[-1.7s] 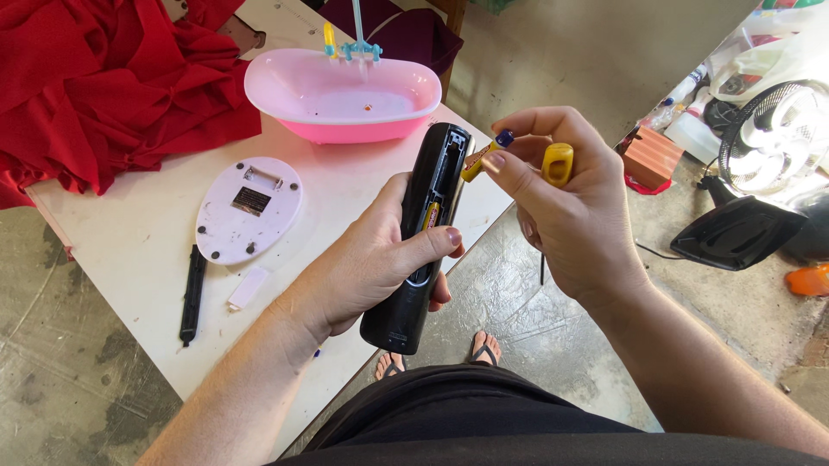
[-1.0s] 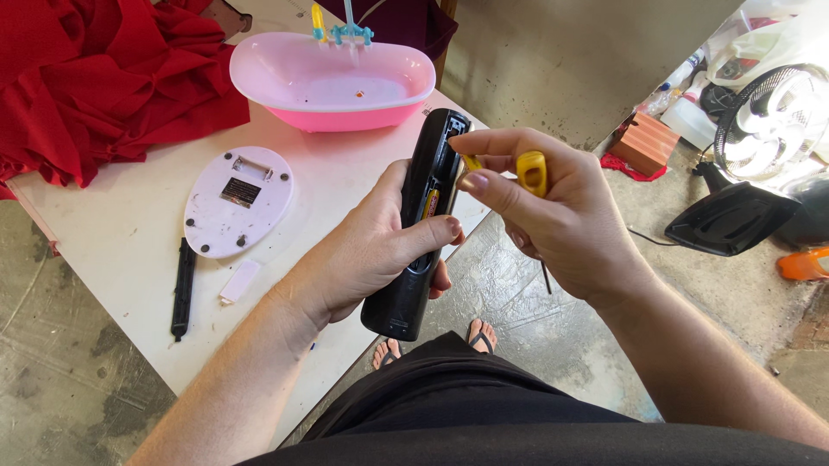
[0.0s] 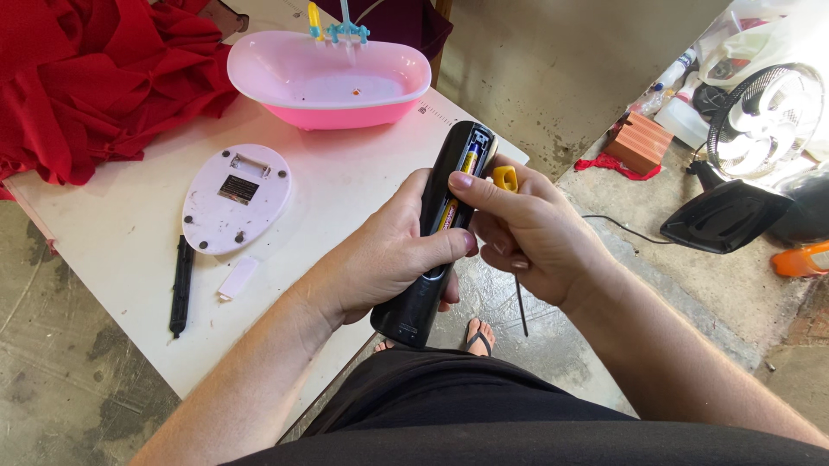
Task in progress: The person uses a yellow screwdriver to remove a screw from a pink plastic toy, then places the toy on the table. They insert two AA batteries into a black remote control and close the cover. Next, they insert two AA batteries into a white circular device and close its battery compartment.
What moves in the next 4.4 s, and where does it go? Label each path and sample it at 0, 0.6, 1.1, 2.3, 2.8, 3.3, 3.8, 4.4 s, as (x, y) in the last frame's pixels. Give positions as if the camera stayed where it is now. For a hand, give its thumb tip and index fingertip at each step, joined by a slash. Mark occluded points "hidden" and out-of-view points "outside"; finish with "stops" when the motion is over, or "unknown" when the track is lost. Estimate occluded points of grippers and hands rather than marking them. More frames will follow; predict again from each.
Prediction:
black remote control: (434, 233) (402, 242) (337, 260) (319, 287) (404, 249) (488, 243) (522, 242) (518, 248)
yellow screwdriver: (506, 192) (471, 190) (388, 213) (352, 264) (450, 255) (526, 236) (549, 221) (548, 228)
black remote battery cover: (181, 286) (181, 286) (181, 286) (94, 187) (349, 186) (475, 189) (527, 194) (530, 211)
yellow and blue battery: (470, 158) (430, 172) (340, 195) (302, 226) (395, 185) hidden hidden hidden
left hand: (474, 241)/(467, 190) (435, 247)/(426, 197) (314, 236)/(313, 198) (123, 181)/(159, 171) (344, 158)/(355, 142) (473, 165)/(476, 115) (511, 162)/(516, 124) (508, 168)/(507, 148)
right hand: (463, 176)/(465, 178) (432, 188)/(435, 194) (339, 213)/(348, 215) (303, 266)/(307, 260) (421, 196)/(389, 244) (491, 202)/(470, 207) (522, 211)/(494, 197) (521, 221)/(496, 217)

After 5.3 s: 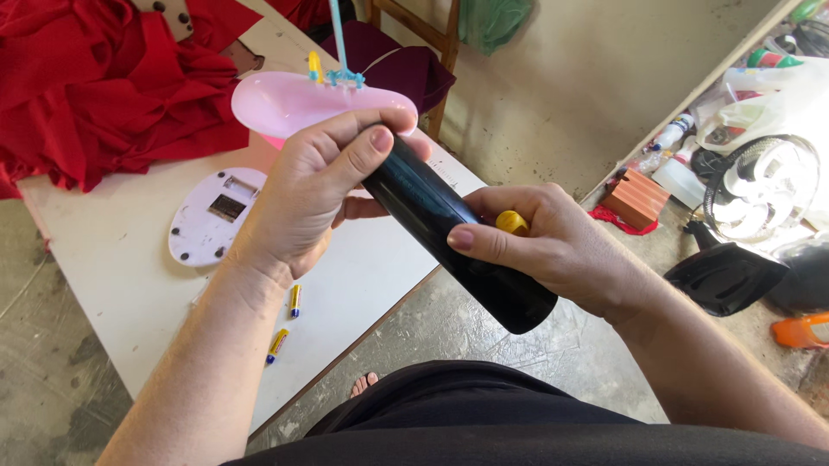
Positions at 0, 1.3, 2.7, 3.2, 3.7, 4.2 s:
black remote control: (459, 233) (376, 204) (370, 199) stops
yellow screwdriver: (512, 225) (407, 216) (313, 210) (313, 210) (313, 210) hidden
white oval kitchen scale: (220, 216) (220, 216) (223, 201) (249, 220) (174, 222) (182, 217)
left hand: (377, 132)/(406, 125) (132, 214)/(152, 205) (243, 251)/(192, 157) (174, 214)/(172, 184) (94, 201)/(133, 183) (89, 190)/(134, 161)
right hand: (458, 236)/(450, 238) (381, 238)/(409, 202) (287, 244)/(293, 238) (277, 207)/(269, 213) (290, 272)/(303, 268) (311, 263)/(323, 262)

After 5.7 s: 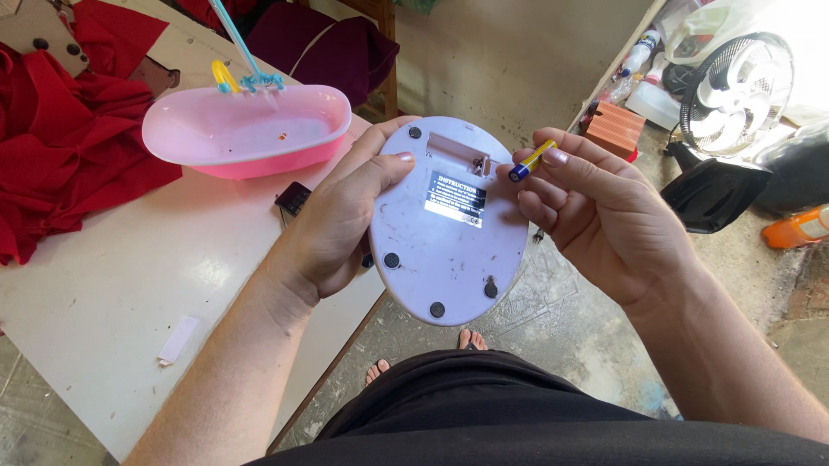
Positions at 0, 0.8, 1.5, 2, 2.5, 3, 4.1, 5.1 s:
white oval kitchen scale: (449, 220) (432, 227) (433, 233) (435, 236) (441, 246) (438, 257) (443, 257) (418, 282)
yellow and blue battery: (532, 160) (518, 169) (523, 164) (532, 159) (536, 157) (491, 175) (459, 197) (444, 221)
left hand: (401, 156)/(429, 130) (387, 166)/(413, 139) (393, 173)/(419, 144) (393, 173)/(421, 143) (400, 181)/(426, 153) (404, 189)/(434, 161) (406, 186)/(438, 161) (392, 208)/(440, 197)
right hand: (558, 153)/(540, 136) (537, 155)/(514, 140) (536, 164)/(521, 139) (547, 156)/(522, 135) (555, 145)/(534, 124) (510, 183)/(498, 164) (484, 215)/(470, 196) (479, 248)/(453, 224)

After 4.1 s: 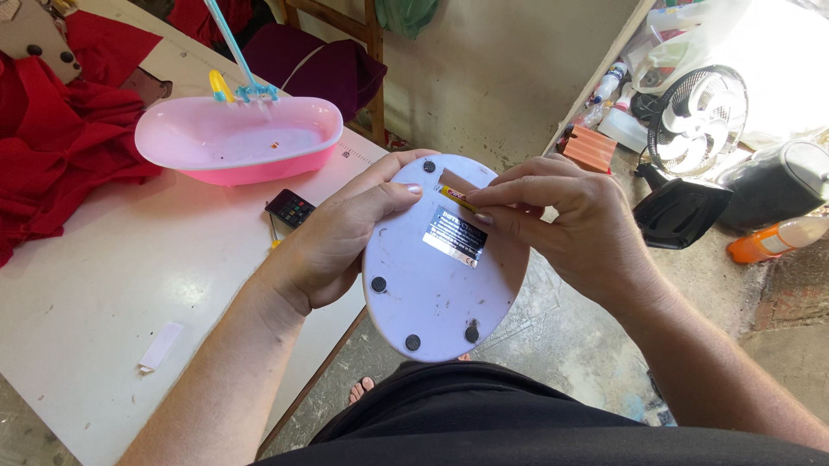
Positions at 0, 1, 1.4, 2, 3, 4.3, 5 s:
white oval kitchen scale: (446, 256) (422, 280) (420, 297) (412, 285) (107, 328) (194, 311) (440, 268)
yellow and blue battery: (460, 199) (446, 223) (457, 243) (444, 226) (81, 276) (191, 249) (464, 208)
yellow and blue battery: hidden hidden hidden hidden (248, 374) hidden (570, 156)
left hand: (412, 187)/(440, 164) (398, 208)/(442, 199) (403, 219)/(454, 199) (379, 205)/(438, 183) outside/(46, 251) (101, 260)/(167, 205) (403, 191)/(445, 156)
right hand: (485, 215)/(472, 197) (482, 247)/(457, 223) (474, 262)/(473, 183) (495, 201)/(463, 225) (278, 321)/(272, 308) (326, 245)/(318, 253) (593, 154)/(565, 138)

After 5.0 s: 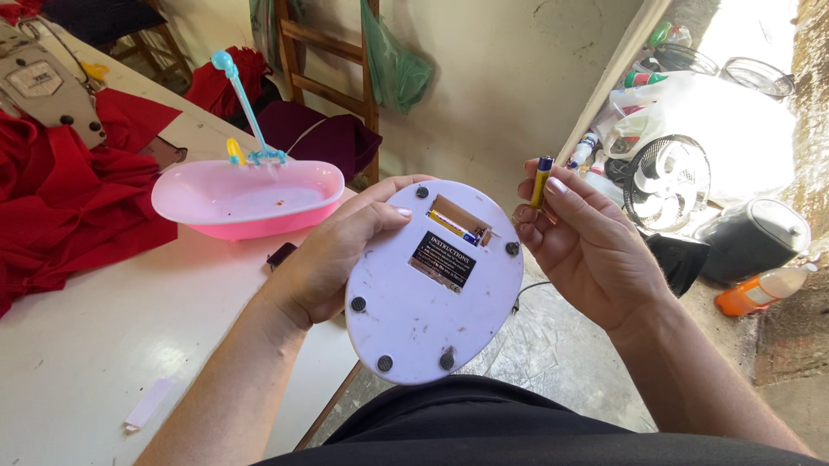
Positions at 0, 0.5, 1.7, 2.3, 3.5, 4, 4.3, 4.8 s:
white oval kitchen scale: (434, 281) (443, 300) (432, 330) (435, 336) (433, 344) (441, 326) (444, 309) (444, 318)
yellow and blue battery: (453, 228) (461, 245) (460, 281) (469, 287) (471, 300) (478, 281) (478, 271) (470, 272)
yellow and blue battery: (540, 183) (524, 196) (500, 238) (513, 228) (479, 286) (487, 269) (484, 261) (473, 255)
left hand: (401, 212)/(436, 185) (413, 229)/(452, 216) (406, 255)/(447, 237) (415, 259)/(459, 239) (416, 276)/(462, 255) (420, 251)/(467, 229) (426, 247)/(466, 223) (457, 242)/(465, 223)
right hand: (558, 180)/(535, 168) (537, 194)/(516, 180) (507, 234)/(495, 221) (522, 225)/(508, 205) (468, 281)/(472, 274) (476, 246)/(477, 233) (479, 242)/(469, 249) (469, 253)/(468, 238)

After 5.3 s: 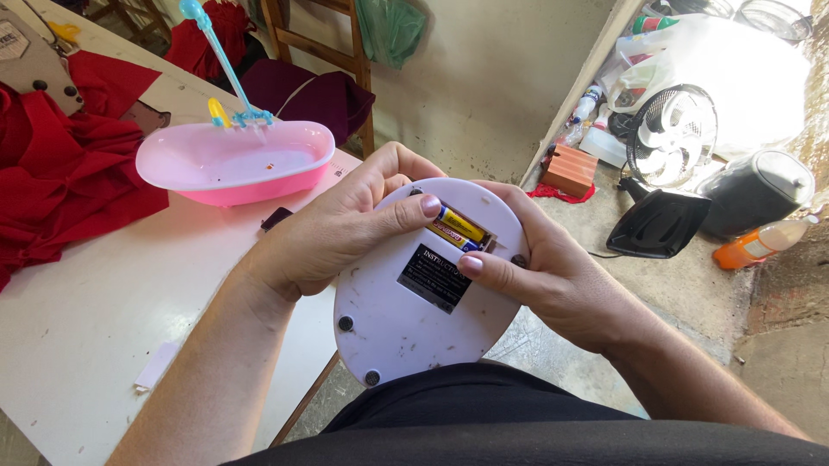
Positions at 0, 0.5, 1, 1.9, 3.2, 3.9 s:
white oval kitchen scale: (431, 282) (430, 286) (436, 289) (440, 293) (437, 300) (427, 305)
yellow and blue battery: (461, 225) (460, 231) (468, 233) (460, 226) (447, 231) (427, 236)
left hand: (435, 195)/(442, 183) (433, 206)/(435, 191) (445, 210)/(440, 194) (425, 154)/(459, 207) (415, 181)/(443, 212) (388, 193)/(422, 218)
right hand: (468, 258)/(460, 202) (461, 262)/(449, 199) (460, 261)/(447, 194) (469, 225)/(470, 232) (449, 233)/(455, 232) (430, 234)/(427, 236)

